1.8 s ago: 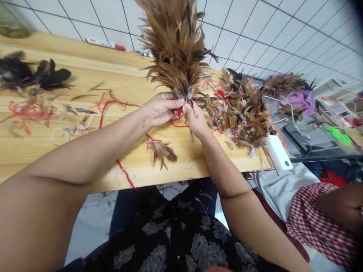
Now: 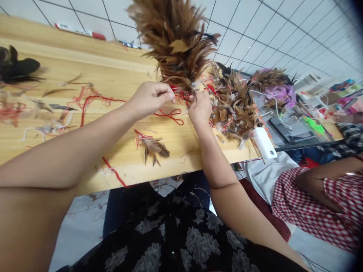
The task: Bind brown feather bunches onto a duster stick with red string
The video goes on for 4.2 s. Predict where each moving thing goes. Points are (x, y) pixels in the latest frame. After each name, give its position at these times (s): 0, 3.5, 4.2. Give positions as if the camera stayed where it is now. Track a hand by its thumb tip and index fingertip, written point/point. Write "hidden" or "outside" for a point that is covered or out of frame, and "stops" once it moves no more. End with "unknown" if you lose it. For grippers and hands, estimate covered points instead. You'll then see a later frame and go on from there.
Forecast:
brown feather duster: (177, 44) outside (196, 31)
long red string: (164, 114) (165, 131) (172, 128)
left hand: (176, 99)/(174, 102) (209, 97)/(205, 75) (189, 97)/(185, 104)
right hand: (189, 90)/(188, 96) (216, 66)/(208, 91) (192, 83)/(189, 98)

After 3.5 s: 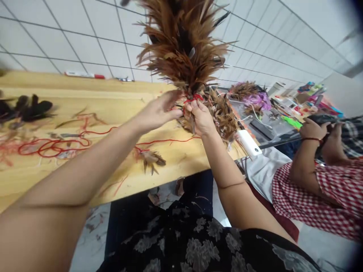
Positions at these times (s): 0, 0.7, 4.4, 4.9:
brown feather duster: (184, 45) (174, 67) (182, 102) (176, 78)
long red string: (159, 141) (165, 139) hidden (169, 140)
left hand: (186, 111)/(184, 96) (176, 113)/(173, 119) unknown
right hand: (189, 90)/(189, 106) (177, 102)/(177, 114) (181, 121)/(182, 142) (179, 110)/(175, 118)

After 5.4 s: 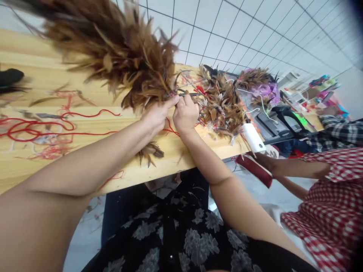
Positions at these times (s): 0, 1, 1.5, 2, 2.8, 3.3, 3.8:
brown feather duster: (122, 54) (168, 48) (182, 49) (171, 50) (176, 56) (176, 44) (165, 48)
long red string: (167, 130) (164, 130) (168, 128) (172, 124) (166, 127) (165, 125) (163, 123)
left hand: (182, 94)/(176, 99) (183, 102)/(173, 103) (175, 102)/(175, 101) (185, 98)/(176, 102) (178, 98)/(169, 102) unknown
right hand: (175, 100)/(176, 104) (170, 99)/(177, 108) (176, 91)/(178, 104) (181, 96)/(176, 103) (167, 96)/(172, 108) (177, 101)/(176, 107) (165, 103)/(169, 110)

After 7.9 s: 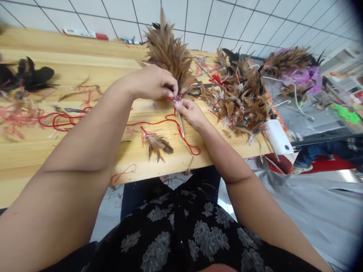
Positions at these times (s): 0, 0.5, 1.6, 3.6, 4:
brown feather duster: (169, 54) (173, 50) (198, 27) outside (156, 1)
long red string: (167, 120) (167, 119) (175, 115) (157, 91) (152, 94)
left hand: (170, 93)/(175, 98) (175, 97)/(182, 93) (192, 103)/(185, 97) (156, 102)/(151, 100) (146, 93)/(149, 98)
right hand: (166, 100)/(178, 108) (169, 104)/(178, 109) (180, 99)/(182, 102) (167, 77)/(171, 90) (176, 80)/(175, 88)

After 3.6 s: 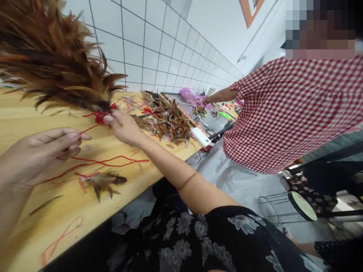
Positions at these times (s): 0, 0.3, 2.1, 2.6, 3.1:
brown feather duster: (51, 59) (65, 66) (55, 216) (95, 65) (103, 73)
long red string: (88, 131) (80, 135) hidden (121, 154) (58, 163)
left hand: (91, 140)/(84, 140) (75, 136)/(78, 139) unknown
right hand: (97, 118)/(104, 127) (106, 118)/(107, 125) (145, 126)/(149, 136) (125, 110)/(139, 122) (129, 115)/(130, 123)

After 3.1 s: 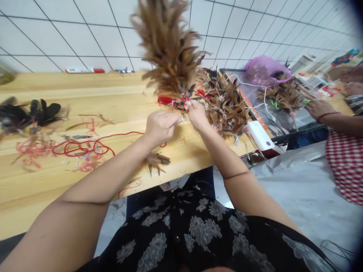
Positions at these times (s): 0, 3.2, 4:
brown feather duster: (169, 51) (185, 27) (139, 112)
long red string: (133, 133) (132, 124) (102, 135)
left hand: (174, 120)/(174, 125) (182, 103)/(184, 103) (178, 109)/(180, 111)
right hand: (184, 99)/(184, 108) (191, 85)/(189, 98) (184, 111)/(181, 114)

